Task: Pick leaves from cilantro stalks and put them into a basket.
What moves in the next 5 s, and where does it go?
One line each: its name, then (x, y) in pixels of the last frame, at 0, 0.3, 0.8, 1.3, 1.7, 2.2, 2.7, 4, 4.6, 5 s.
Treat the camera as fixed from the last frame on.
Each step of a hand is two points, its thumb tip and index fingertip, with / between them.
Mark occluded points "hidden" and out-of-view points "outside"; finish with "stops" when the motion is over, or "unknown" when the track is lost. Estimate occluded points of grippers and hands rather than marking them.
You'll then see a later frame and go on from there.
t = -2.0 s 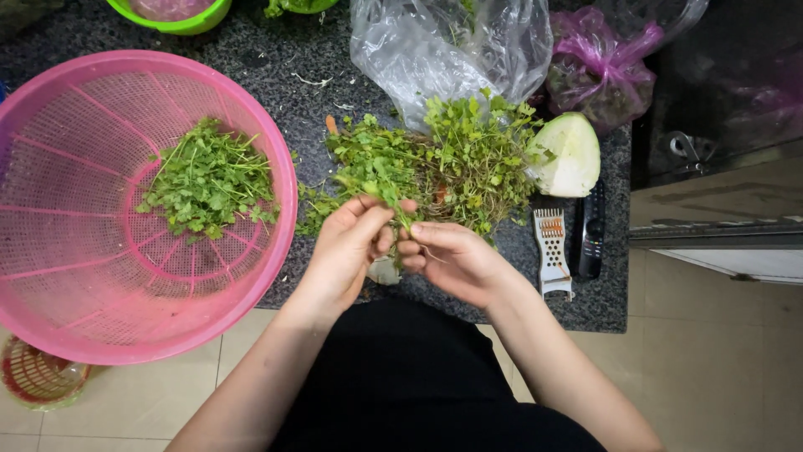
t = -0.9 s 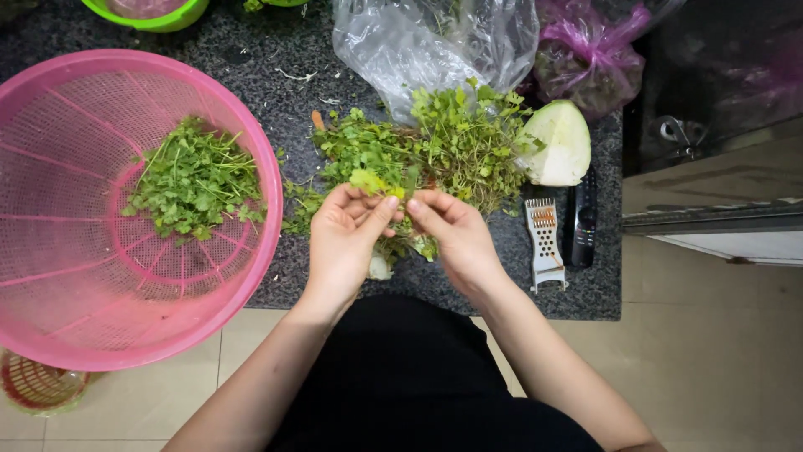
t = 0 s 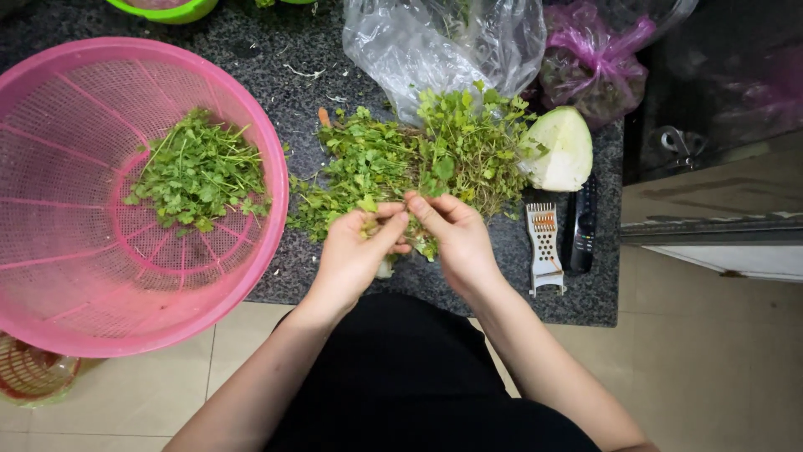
cilantro sprig: (408, 198) (394, 220) (151, 251) hidden hidden hidden hidden hidden hidden hidden
cilantro sprig: hidden hidden hidden hidden (387, 219) (388, 204) (396, 199) (384, 209) (393, 213) (376, 220)
left hand: (400, 217)/(406, 211) (384, 215)/(397, 210) (343, 207)/(365, 200) (491, 255)/(446, 200) (376, 255)/(380, 236) (392, 231)/(394, 220) (391, 229)/(399, 217) (388, 235)/(385, 228) (378, 223)/(384, 216) (378, 229)/(382, 222)
right hand: (416, 204)/(408, 200) (396, 219)/(397, 216) (251, 208)/(244, 146) (522, 204)/(525, 192) (391, 222)/(399, 217) (408, 235)/(404, 231) (409, 230)/(404, 233) (399, 225)/(396, 215) (410, 219)/(403, 207) (398, 232)/(397, 230)

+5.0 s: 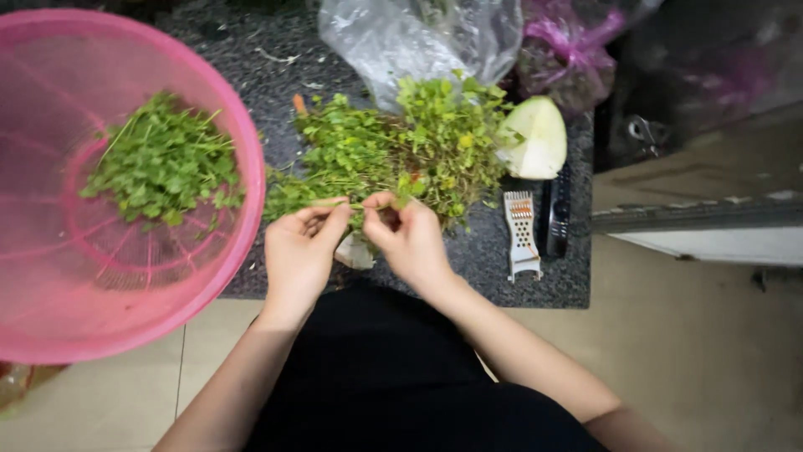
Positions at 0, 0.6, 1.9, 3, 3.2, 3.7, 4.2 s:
cilantro sprig: hidden hidden (387, 180) (414, 175) (397, 183) (348, 182) (344, 183)
left hand: (347, 212)/(351, 205) (193, 162)/(200, 150) (347, 216)/(360, 201) (384, 212)/(396, 201) (406, 205)/(418, 201) (365, 188)/(378, 193) (367, 193)/(368, 175)
right hand: (369, 215)/(368, 213) (456, 151)/(458, 146) (456, 174)/(445, 181) (535, 153)/(525, 156) (514, 161)/(505, 161) (438, 194)/(428, 180) (400, 215)/(402, 210)

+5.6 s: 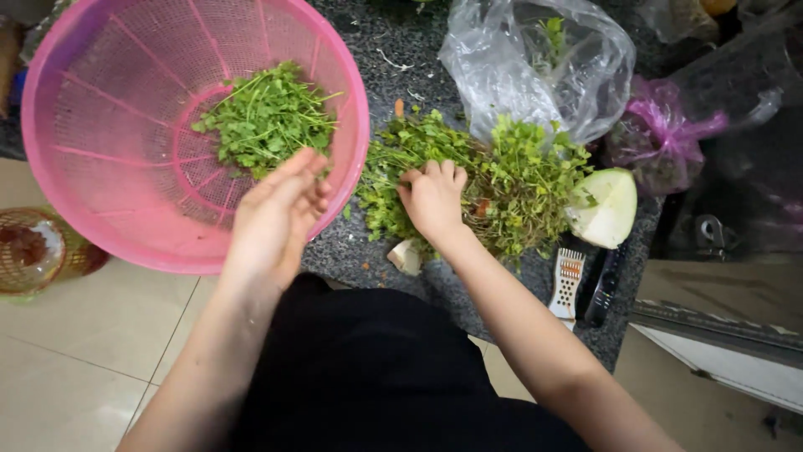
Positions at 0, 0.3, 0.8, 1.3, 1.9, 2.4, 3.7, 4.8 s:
cilantro sprig: hidden hidden (399, 168) (425, 174) (428, 168) (422, 172) (402, 168) (387, 164)
left hand: (301, 178)/(306, 153) (353, 220)/(367, 204) (398, 221)/(403, 206) (423, 214)/(426, 194) (412, 196)/(417, 203) (414, 205)/(417, 194) (404, 193)/(417, 195) (402, 199)/(408, 191)
right hand: (402, 187)/(403, 183) (413, 192)/(415, 187) (424, 194)/(427, 189) (451, 214)/(448, 207) (439, 214)/(436, 211) (434, 218)/(433, 216) (430, 214)/(420, 218) (417, 219)/(410, 220)

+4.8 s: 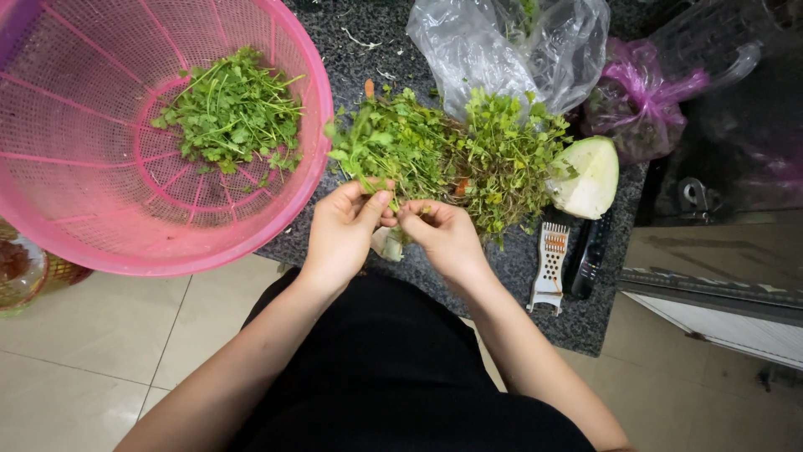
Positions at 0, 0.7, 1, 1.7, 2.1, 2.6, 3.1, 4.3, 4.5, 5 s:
cilantro sprig: (368, 161) (209, 121) hidden hidden hidden hidden hidden hidden hidden hidden
cilantro sprig: hidden hidden hidden (397, 162) (390, 165) (375, 173) (356, 179) (363, 191) (362, 192) (346, 180)
left hand: (386, 196)/(391, 188) (256, 141)/(264, 141) (237, 165)/(234, 154) (396, 211)/(409, 200) (409, 190)/(415, 197) (413, 198)/(418, 191) (406, 194)/(410, 186) (402, 203)/(399, 199) (406, 201)/(404, 199) (397, 189)/(397, 190)
right hand: (402, 216)/(395, 217) (477, 187)/(478, 177) (452, 181)/(452, 179) (446, 199)/(438, 205) (434, 210)/(427, 207) (431, 205)/(427, 206) (429, 206)/(421, 199) (416, 225)/(414, 226) (424, 208)/(419, 213) (439, 192)/(435, 198)

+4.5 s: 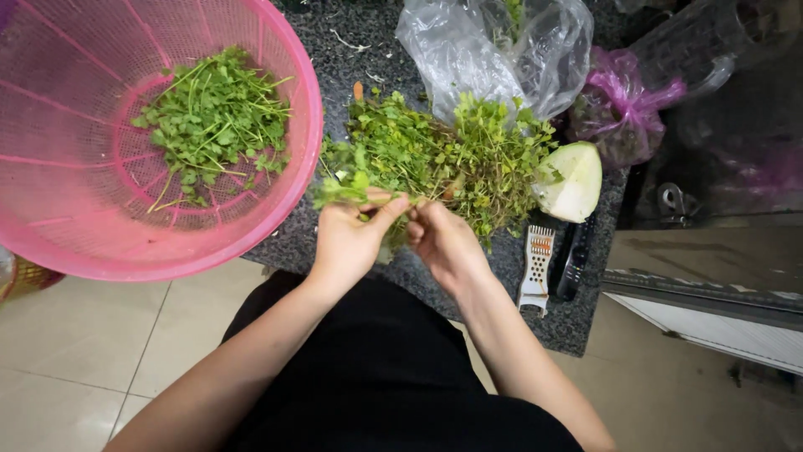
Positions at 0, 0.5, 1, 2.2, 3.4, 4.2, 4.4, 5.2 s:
cilantro sprig: (355, 191) (339, 179) hidden hidden hidden hidden hidden hidden
cilantro sprig: hidden hidden hidden (405, 176) (361, 167) hidden hidden hidden
left hand: (400, 200)/(398, 197) (391, 188)/(391, 189) (235, 145)/(255, 157) (391, 221)/(405, 217) (392, 196)/(400, 199) (288, 167)/(292, 142) (308, 173)/(317, 153) (397, 200)/(403, 189)
right hand: (418, 207)/(412, 212) (433, 191)/(429, 197) (484, 174)/(504, 160) (450, 201)/(450, 196) (434, 201)/(431, 205) (441, 160)/(439, 153) (443, 151)/(445, 147) (436, 206)/(437, 201)

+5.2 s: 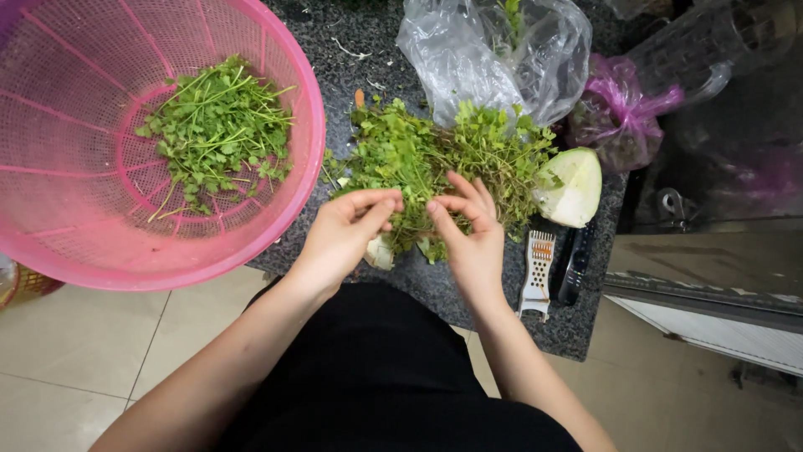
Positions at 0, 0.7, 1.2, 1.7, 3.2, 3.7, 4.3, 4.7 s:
cilantro sprig: (408, 173) (407, 161) (402, 157) (409, 162) (399, 163) (429, 178) hidden hidden
left hand: (392, 205)/(398, 194) (400, 203)/(401, 193) (402, 200)/(401, 195) (403, 201)/(405, 200) (402, 207)/(405, 205) (405, 217)/(402, 213) (230, 154)/(233, 154) (272, 176)/(276, 151)
right hand: (431, 210)/(432, 205) (425, 213)/(418, 205) (422, 217)/(411, 214) (431, 212)/(408, 196) (421, 215)/(413, 218) (417, 215)/(409, 216) (497, 159)/(519, 143) (440, 165)/(442, 159)

